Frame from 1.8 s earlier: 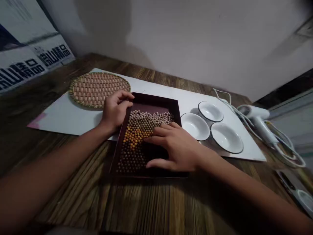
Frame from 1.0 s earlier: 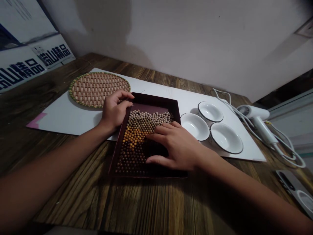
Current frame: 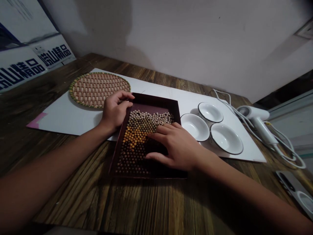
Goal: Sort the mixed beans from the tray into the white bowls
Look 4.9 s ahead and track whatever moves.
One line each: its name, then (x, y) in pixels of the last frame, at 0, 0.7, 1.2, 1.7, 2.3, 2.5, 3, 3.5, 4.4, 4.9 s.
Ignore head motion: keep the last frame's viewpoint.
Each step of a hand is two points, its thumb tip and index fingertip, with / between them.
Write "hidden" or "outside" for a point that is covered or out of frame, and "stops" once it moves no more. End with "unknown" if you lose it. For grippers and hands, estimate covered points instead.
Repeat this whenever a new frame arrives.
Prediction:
right hand: (144, 158)/(147, 139) (144, 153)/(148, 137) (143, 158)/(145, 137) (144, 158)/(146, 139) (143, 158)/(144, 135) (144, 158)/(147, 140) (142, 159)/(144, 137) (142, 156)/(144, 137) (142, 154)/(146, 137) (141, 150)/(145, 131)

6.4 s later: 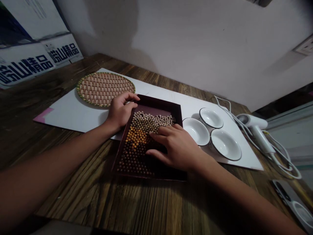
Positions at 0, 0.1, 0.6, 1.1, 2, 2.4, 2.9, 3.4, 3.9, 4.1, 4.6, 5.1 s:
right hand: (146, 153)/(151, 140) (146, 153)/(150, 140) (154, 152)/(160, 136) (149, 166)/(156, 139) (152, 176)/(154, 146) (159, 172)/(161, 160) (164, 168)/(161, 161) (167, 168)/(168, 168) (171, 165)/(172, 168) (172, 167)/(173, 170) (170, 171)/(171, 173) (167, 173)/(167, 175)

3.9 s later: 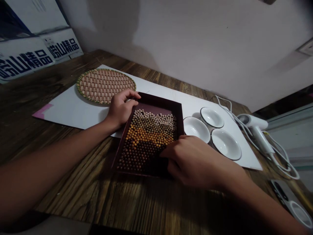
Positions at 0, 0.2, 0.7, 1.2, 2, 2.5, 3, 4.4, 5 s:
left hand: (137, 102)/(139, 99) (137, 102)/(138, 99) (137, 102)/(138, 99) (137, 101)/(138, 98) (136, 101)/(134, 98) (134, 100)/(130, 95) (133, 100)/(128, 88) stops
right hand: (171, 163)/(172, 166) (172, 165)/(173, 168) (171, 169)/(171, 171) (167, 171)/(167, 173) (153, 190)/(147, 166) (154, 183)/(146, 173) (151, 184)/(145, 175) (153, 187)/(146, 177) (153, 186)/(146, 178)

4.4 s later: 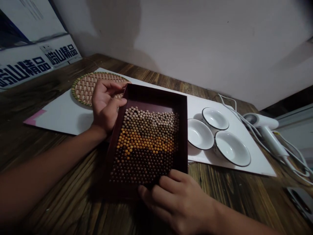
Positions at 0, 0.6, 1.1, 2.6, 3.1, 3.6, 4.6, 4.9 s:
right hand: (149, 203)/(142, 189) (149, 201)/(142, 190) (148, 202)/(141, 190) (152, 223)/(164, 165) outside/(152, 181) outside/(145, 174) (137, 229)/(144, 170) (136, 227)/(144, 171)

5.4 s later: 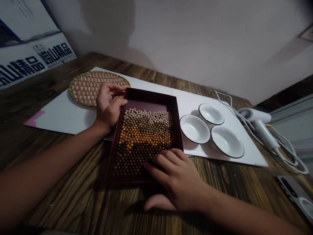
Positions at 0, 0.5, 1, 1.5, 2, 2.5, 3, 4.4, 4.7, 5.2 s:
right hand: (139, 215)/(144, 167) (141, 215)/(145, 169) (141, 213)/(145, 169) (140, 214)/(146, 170) (141, 210)/(156, 180) (141, 216)/(153, 174) (139, 211)/(154, 175) (138, 213)/(152, 170) stops

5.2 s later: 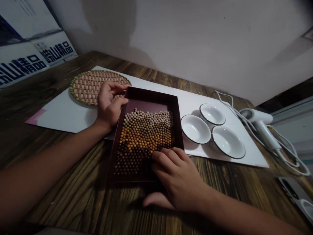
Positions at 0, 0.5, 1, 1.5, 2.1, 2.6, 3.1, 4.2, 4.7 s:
right hand: (139, 213)/(152, 171) (138, 213)/(152, 168) (138, 212)/(151, 167) (139, 211)/(151, 167) (138, 212)/(152, 167) (138, 213)/(150, 164) (139, 210)/(150, 163) stops

